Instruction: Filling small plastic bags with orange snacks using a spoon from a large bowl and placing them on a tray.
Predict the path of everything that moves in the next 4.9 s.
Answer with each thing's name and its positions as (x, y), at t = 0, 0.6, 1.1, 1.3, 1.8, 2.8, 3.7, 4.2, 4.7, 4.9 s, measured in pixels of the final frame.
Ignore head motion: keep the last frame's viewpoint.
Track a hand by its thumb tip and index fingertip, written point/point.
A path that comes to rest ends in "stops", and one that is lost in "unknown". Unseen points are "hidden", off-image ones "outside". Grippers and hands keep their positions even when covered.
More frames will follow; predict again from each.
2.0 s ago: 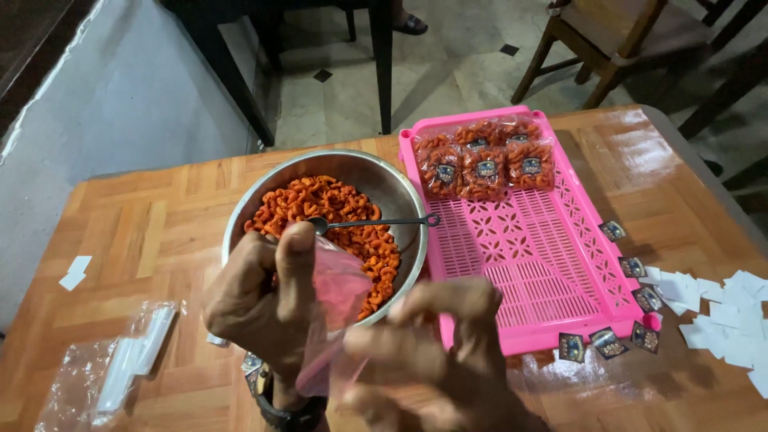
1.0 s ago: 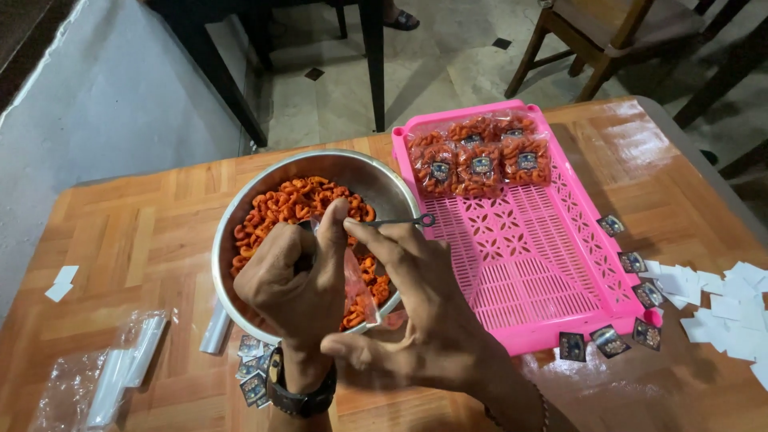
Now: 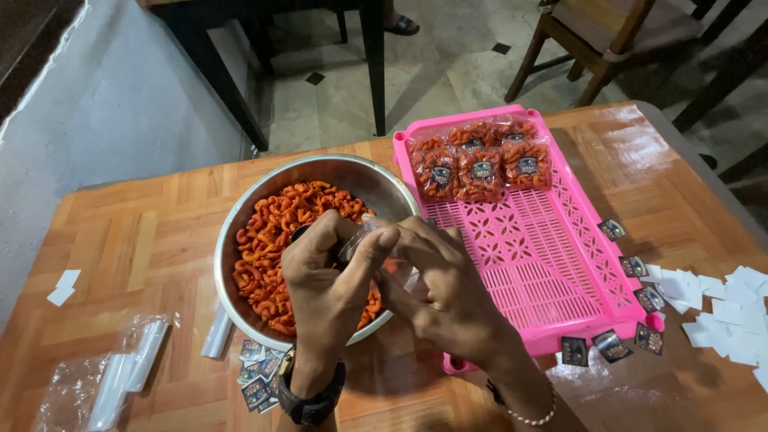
small clear plastic bag: (382, 254) (387, 260) (395, 251) (396, 248) (394, 256) (394, 240) (409, 269) (400, 266) stops
left hand: (390, 228)/(368, 259) (384, 223)/(351, 261) (395, 238)/(370, 246) (384, 230)/(371, 227) (366, 221)/(364, 237) (372, 226)/(375, 217) (402, 232)/(411, 227) (409, 242)/(397, 248) (413, 245)/(389, 256) (416, 251)/(390, 258)
right hand: (375, 277)/(372, 254) (384, 260)/(386, 259) (420, 238)/(419, 243) (428, 235)/(429, 239) (416, 238)/(414, 241) (419, 227)/(416, 243) (435, 215)/(426, 228) (434, 234)/(436, 188) (424, 238)/(425, 233) (422, 240)/(421, 228)

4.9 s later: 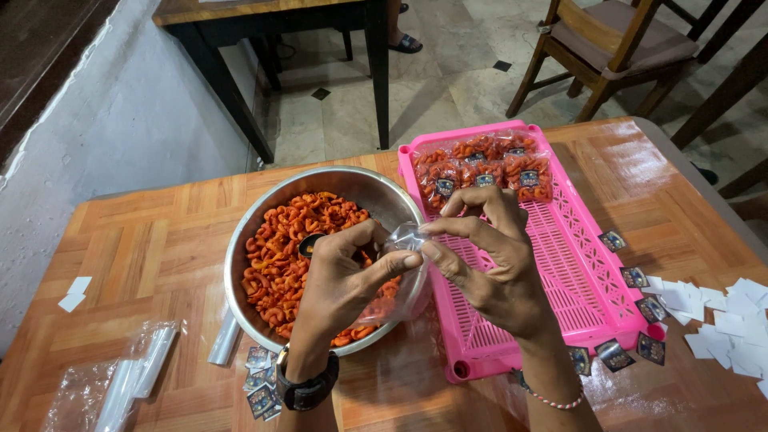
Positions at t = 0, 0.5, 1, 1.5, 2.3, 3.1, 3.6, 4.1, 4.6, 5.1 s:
small clear plastic bag: (402, 266) (404, 269) (402, 259) (417, 244) (443, 235) (437, 247) (431, 253) (435, 254) (456, 295) (437, 325)
left hand: (419, 256)/(394, 262) (416, 256)/(399, 258) (416, 254)/(399, 255) (413, 255)/(412, 251) (412, 260)/(407, 239) (395, 260)/(399, 258) (400, 269)/(397, 264) (399, 265)/(390, 256) (409, 314)/(419, 251) (435, 355)/(458, 263)
right hand: (425, 245)/(423, 233) (428, 241)/(432, 244) (414, 265)/(423, 274) (443, 231)/(443, 252) (467, 219)/(465, 222) (469, 226)/(464, 232) (465, 233)/(453, 219) (470, 225)/(470, 224) (468, 281)/(463, 278) (452, 320)/(448, 328)

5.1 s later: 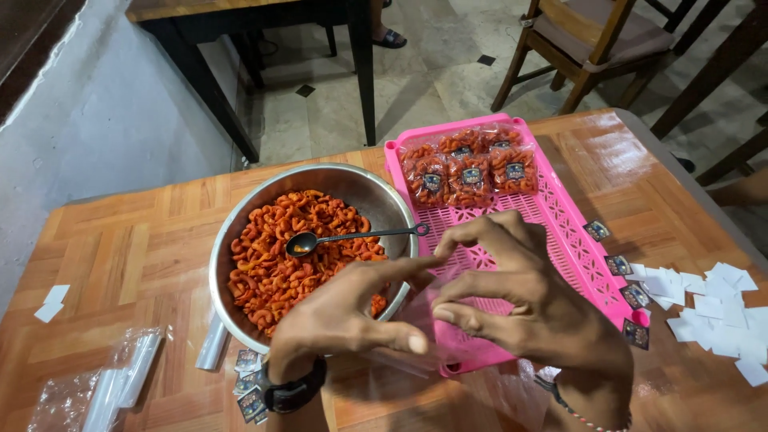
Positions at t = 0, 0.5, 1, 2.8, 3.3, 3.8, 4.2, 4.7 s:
small clear plastic bag: (427, 318) (432, 298) (427, 275) (394, 251) (386, 242) (379, 241) (367, 248) (362, 255)
left hand: (426, 348)/(447, 256) (454, 338)/(468, 314) (442, 283)/(425, 286) (398, 258)/(380, 261) (398, 248)/(377, 256) (382, 248)/(373, 250) (373, 254)/(366, 251) (381, 256)/(373, 247)
right hand: (442, 312)/(438, 320) (441, 302)/(440, 307) (443, 285)/(447, 280) unknown

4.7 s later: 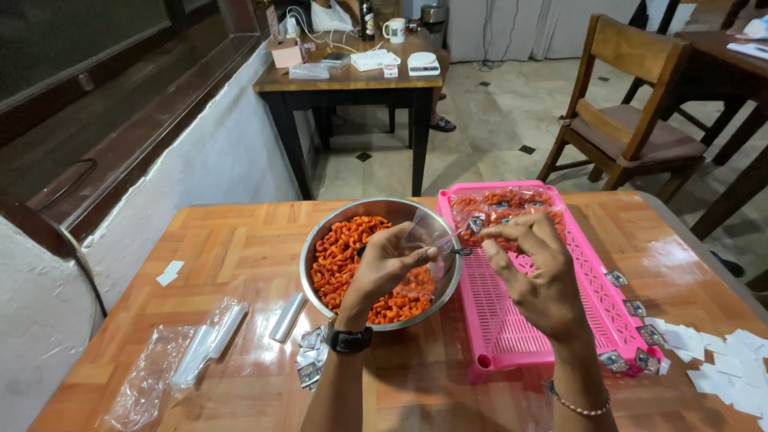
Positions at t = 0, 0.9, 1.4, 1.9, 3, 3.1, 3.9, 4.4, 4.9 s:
small clear plastic bag: (426, 250) (388, 238) (371, 244) (372, 259) stops
black long-handled spoon: (450, 251) (450, 251) (403, 258) (411, 245) (412, 265) (411, 267) (419, 270) stops
left hand: (440, 252)/(434, 246) (399, 234)/(397, 228) (385, 249)/(384, 246) (383, 257)/(383, 254) stops
right hand: (486, 246)/(484, 234) (423, 245)/(421, 230) (416, 265)/(412, 247) (416, 246)/(426, 241) (418, 264)/(434, 264) (419, 266)/(434, 268) (420, 261)/(434, 276) (423, 264)/(431, 275) (415, 267)/(420, 277)

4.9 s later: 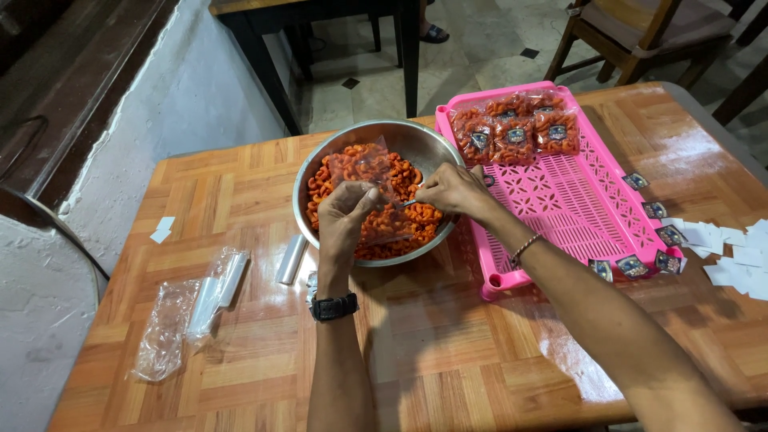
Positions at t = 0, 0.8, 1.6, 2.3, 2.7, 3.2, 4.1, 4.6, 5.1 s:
small clear plastic bag: (370, 190) (375, 193) (383, 193) (381, 195) (380, 198) (381, 202) (381, 197) stops
black long-handled spoon: (416, 200) (420, 172) (417, 121) (412, 136) (405, 147) (401, 143) (389, 120) (389, 130) (389, 132)
spoonful of orange snacks: hidden (381, 172) (384, 126) (376, 147) (376, 183) (378, 188) (378, 184) (385, 181) (385, 185)
left hand: (378, 187)/(380, 186) (382, 189)/(382, 186) (387, 196)/(386, 195) (385, 192)/(387, 191) (385, 197)/(385, 185) (387, 197)/(386, 194) (387, 192)/(384, 176) (386, 195)/(382, 170) (392, 192)/(389, 177)
right hand: (416, 195)/(421, 205) (425, 173)/(427, 175) (450, 119)/(444, 122) (438, 131)/(436, 137) (428, 146)/(430, 140) (427, 139)/(427, 130) (400, 147)/(409, 157) (398, 158)/(400, 164) (396, 153)/(395, 162)

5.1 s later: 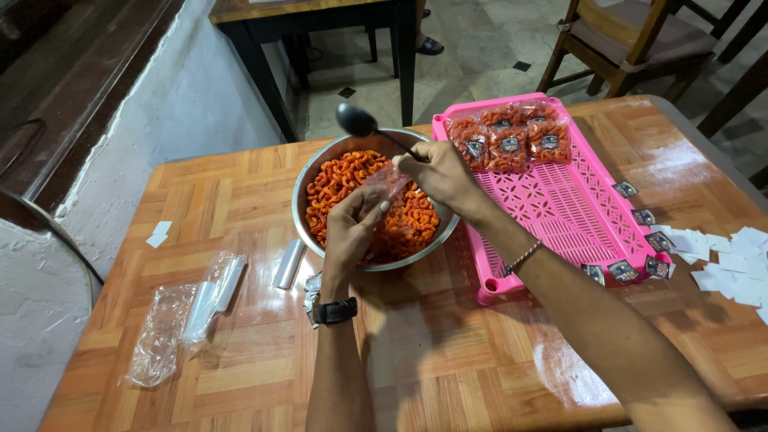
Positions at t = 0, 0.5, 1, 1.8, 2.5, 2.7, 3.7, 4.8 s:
small clear plastic bag: (388, 204) (386, 208) (390, 210) (389, 204) (394, 192) (391, 182) stops
black long-handled spoon: (394, 140) (380, 161) (387, 154) (385, 202) (386, 161) (389, 174) (394, 177) (416, 134)
left hand: (393, 199)/(390, 184) (392, 201)/(394, 195) (391, 204)/(394, 203) (391, 203)/(393, 199) (407, 223)/(403, 209) (405, 220)/(399, 205) (404, 220)/(398, 199) (401, 221)/(401, 199)
right hand: (397, 162)/(396, 170) (389, 179)/(399, 163) (407, 173)/(400, 170) (398, 192)/(400, 193) (402, 164)/(403, 164) (404, 176)/(404, 170) (418, 173)/(413, 171) (423, 153)/(427, 162)

